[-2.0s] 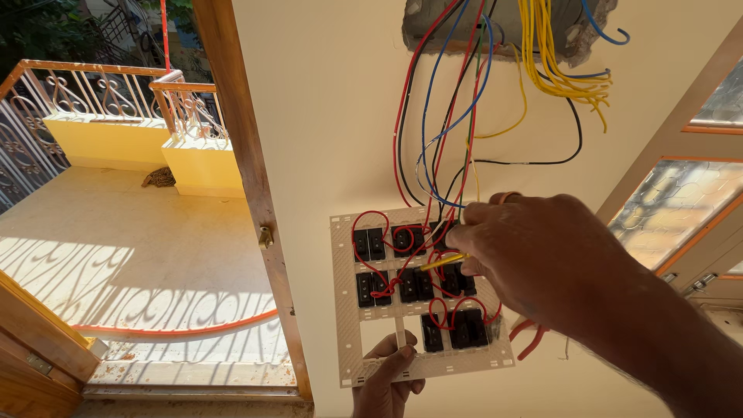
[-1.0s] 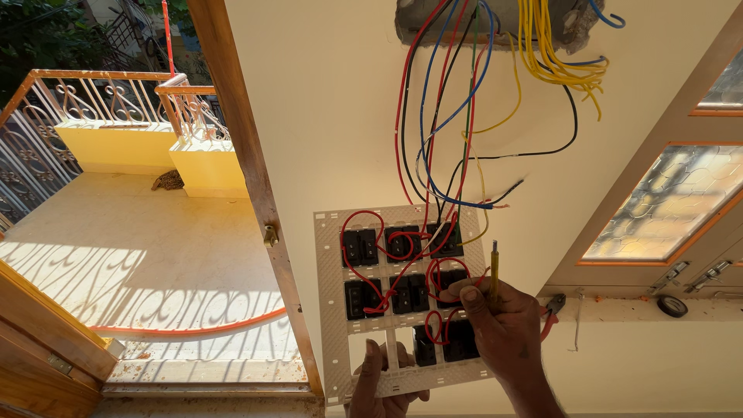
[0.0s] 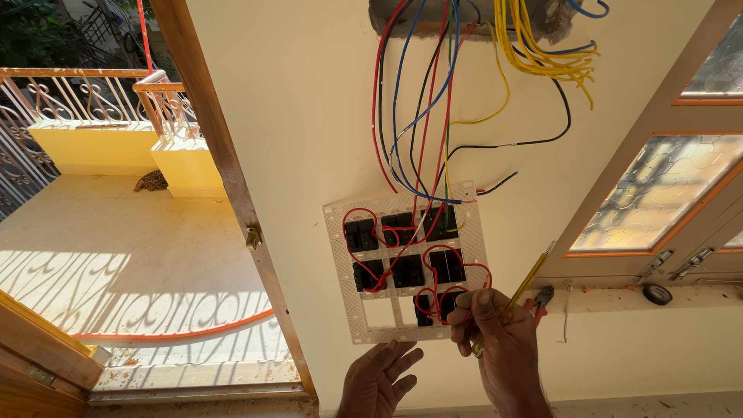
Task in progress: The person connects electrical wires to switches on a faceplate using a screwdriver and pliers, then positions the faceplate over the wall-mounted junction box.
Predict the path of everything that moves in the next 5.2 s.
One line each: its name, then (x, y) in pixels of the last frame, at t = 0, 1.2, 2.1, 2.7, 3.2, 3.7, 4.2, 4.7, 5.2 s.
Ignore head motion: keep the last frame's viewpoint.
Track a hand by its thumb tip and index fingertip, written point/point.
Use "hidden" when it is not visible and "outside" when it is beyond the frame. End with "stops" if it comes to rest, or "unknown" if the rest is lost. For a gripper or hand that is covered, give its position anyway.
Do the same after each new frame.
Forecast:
white faceplate with black switches: (406, 265) (410, 258) (406, 244) (408, 247) (412, 248) (414, 239) (409, 234) (412, 237) (415, 239)
yellow tester screwdriver: (517, 296) (504, 316) (499, 323) (456, 293) (456, 288) (461, 283) (470, 317) (451, 307) (513, 290)
short red jumper wire: hidden (442, 340) (458, 344) (441, 304) hidden hidden hidden hidden (461, 288)
left hand: (388, 342)/(401, 342) (420, 315)/(424, 342) (420, 311)/(428, 315) (435, 324)/(435, 331) (449, 283)/(451, 289) (449, 265)/(455, 274) (439, 253)/(448, 263) (450, 269)/(451, 277) (450, 270)/(452, 277)
right hand: (487, 293)/(461, 306) (469, 313)/(448, 325) (466, 326)/(448, 334) (442, 306)/(434, 305) (444, 306)/(448, 289) (455, 294)/(461, 304) (447, 336)/(448, 338) (459, 291)/(468, 285) (473, 290)/(464, 304)

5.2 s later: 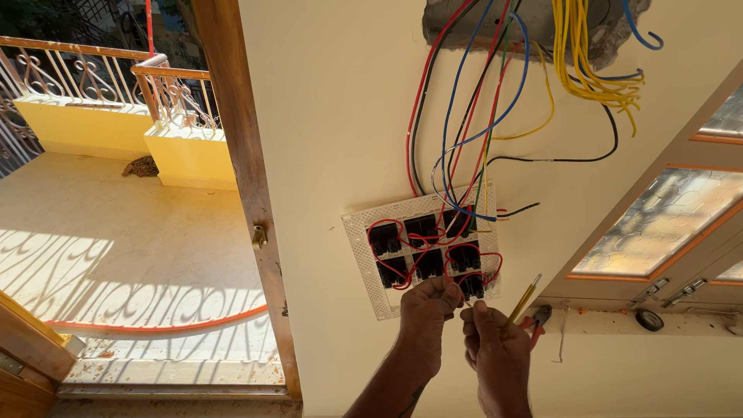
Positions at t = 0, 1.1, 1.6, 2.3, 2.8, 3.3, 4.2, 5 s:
white faceplate with black switches: (424, 250) (420, 250) (420, 249) (422, 249) (422, 249) (421, 248) (422, 246) (418, 279)
yellow tester screwdriver: (519, 308) (503, 301) (498, 303) (513, 308) (516, 311) (487, 308) (489, 303) (522, 314)
short red jumper wire: (467, 302) (458, 297) (457, 294) (461, 298) (461, 296) (461, 292) (456, 287) hidden
left hand: (457, 284)/(458, 290) (453, 280)/(451, 288) (450, 277)/(449, 288) (456, 284)/(457, 291) (458, 283)/(456, 293) (454, 282)/(454, 287) (442, 289)/(448, 310) (404, 331)/(405, 321)
right hand: (478, 305)/(468, 318) (467, 298)/(453, 310) (462, 301)/(460, 301) (470, 303)/(464, 298) (467, 308)/(463, 299) (463, 301)/(465, 302) (463, 299)/(462, 300) (531, 327)/(531, 320)

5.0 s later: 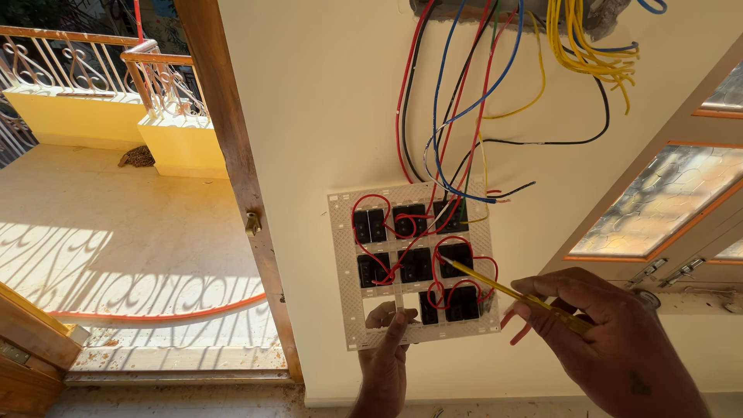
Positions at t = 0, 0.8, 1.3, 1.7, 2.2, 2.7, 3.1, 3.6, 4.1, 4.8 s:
white faceplate with black switches: (414, 264) (409, 260) (409, 260) (409, 260) (407, 260) (401, 255) (408, 253) (411, 254) (404, 261) (396, 252)
yellow tester screwdriver: (517, 296) (472, 271) (465, 255) (456, 256) (444, 262) (444, 260) (444, 258) (512, 258) (415, 250) (427, 252)
left hand: (401, 315)/(402, 305) (397, 311)/(393, 301) (395, 310)/(392, 300) (396, 309)/(391, 299) (393, 308)/(391, 299) (386, 304)/(388, 293) (391, 303)/(393, 293) (399, 301)/(401, 292) (389, 307)/(391, 294) (376, 301)/(381, 292)
right hand: (525, 309)/(526, 302) (460, 274)/(494, 283) (456, 266)/(488, 265) (440, 272)/(446, 243) (431, 283)/(440, 261) (427, 283)/(435, 261) (438, 270)/(457, 260) (534, 289)/(538, 254) (419, 260)/(421, 241) (439, 254)/(437, 236)

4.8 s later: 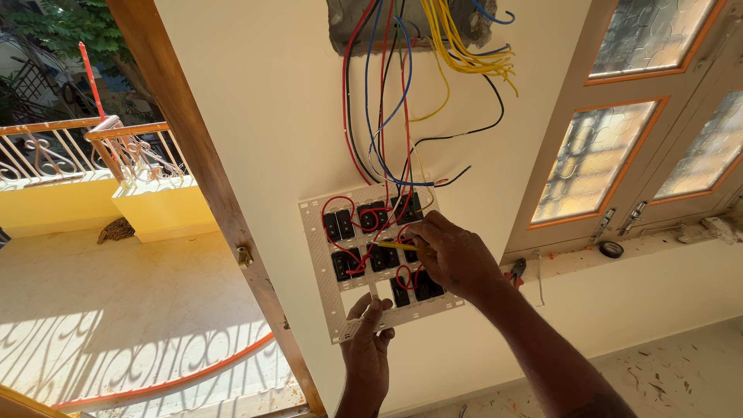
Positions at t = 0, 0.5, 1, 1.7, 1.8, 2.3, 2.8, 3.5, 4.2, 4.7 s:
yellow tester screwdriver: (405, 246) (396, 247) (388, 240) (388, 242) (388, 240) (388, 244) (387, 263) (392, 255) (396, 260) (399, 274)
right hand: (415, 245)/(411, 230) (410, 250)/(404, 233) (409, 247)/(411, 241) (414, 248)/(421, 245) (411, 249)/(421, 245) (406, 249)/(411, 242) (412, 254)/(412, 248) (409, 253)/(410, 242) (413, 259)/(408, 241) (406, 258)/(406, 244)

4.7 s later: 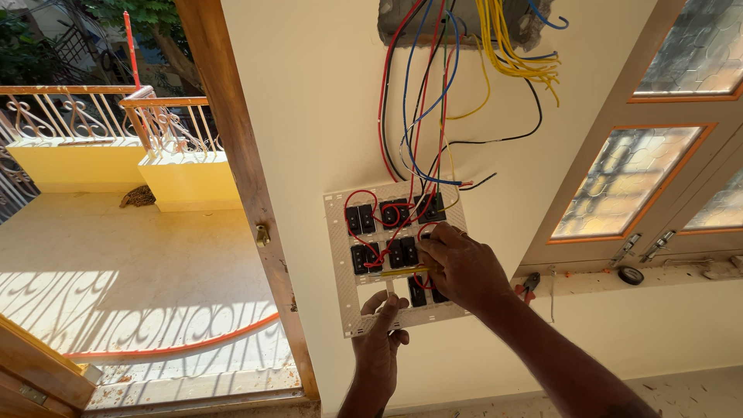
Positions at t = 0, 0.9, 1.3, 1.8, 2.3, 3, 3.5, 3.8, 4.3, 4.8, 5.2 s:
yellow tester screwdriver: (411, 271) (416, 255) (414, 265) (421, 262) (429, 251) (477, 261) (469, 257) (463, 254) (442, 243) (438, 246) (429, 246)
left hand: (391, 299)/(394, 295) (398, 300)/(403, 302) (391, 300)/(395, 301) (400, 302)/(402, 303) (398, 295)/(401, 301) (401, 296)/(405, 301) stops
right hand: (420, 256)/(422, 242) (431, 261)/(426, 246) (430, 260)/(425, 243) (429, 254)/(431, 246) (433, 258)/(428, 243) (478, 272)/(493, 258) (459, 260)/(481, 259) (452, 261)/(476, 258) (435, 252)/(453, 232) (442, 256)/(457, 236) (442, 250)/(444, 232)

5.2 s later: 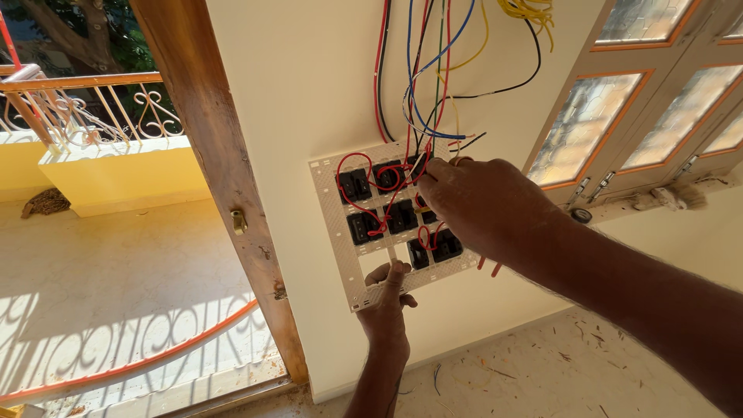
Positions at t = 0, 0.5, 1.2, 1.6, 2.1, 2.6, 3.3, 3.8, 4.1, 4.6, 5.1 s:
white faceplate with black switches: (395, 219) (395, 218) (391, 218) (379, 221) (378, 220) (380, 221) (377, 219) (377, 217) (380, 217) (378, 217) (372, 216)
left hand: (399, 264)/(398, 265) (399, 263)/(397, 264) (396, 263)/(393, 267) (384, 264)/(386, 266) stops
right hand: (441, 212)/(441, 193) (449, 216)/(465, 202) (444, 220)/(436, 190) (424, 229)/(427, 208) (423, 226)/(429, 206) (425, 222)/(427, 209) (434, 225)/(439, 220) (445, 223)/(453, 219) (425, 219)/(440, 200) (439, 211)/(456, 206) (442, 228)/(445, 220)

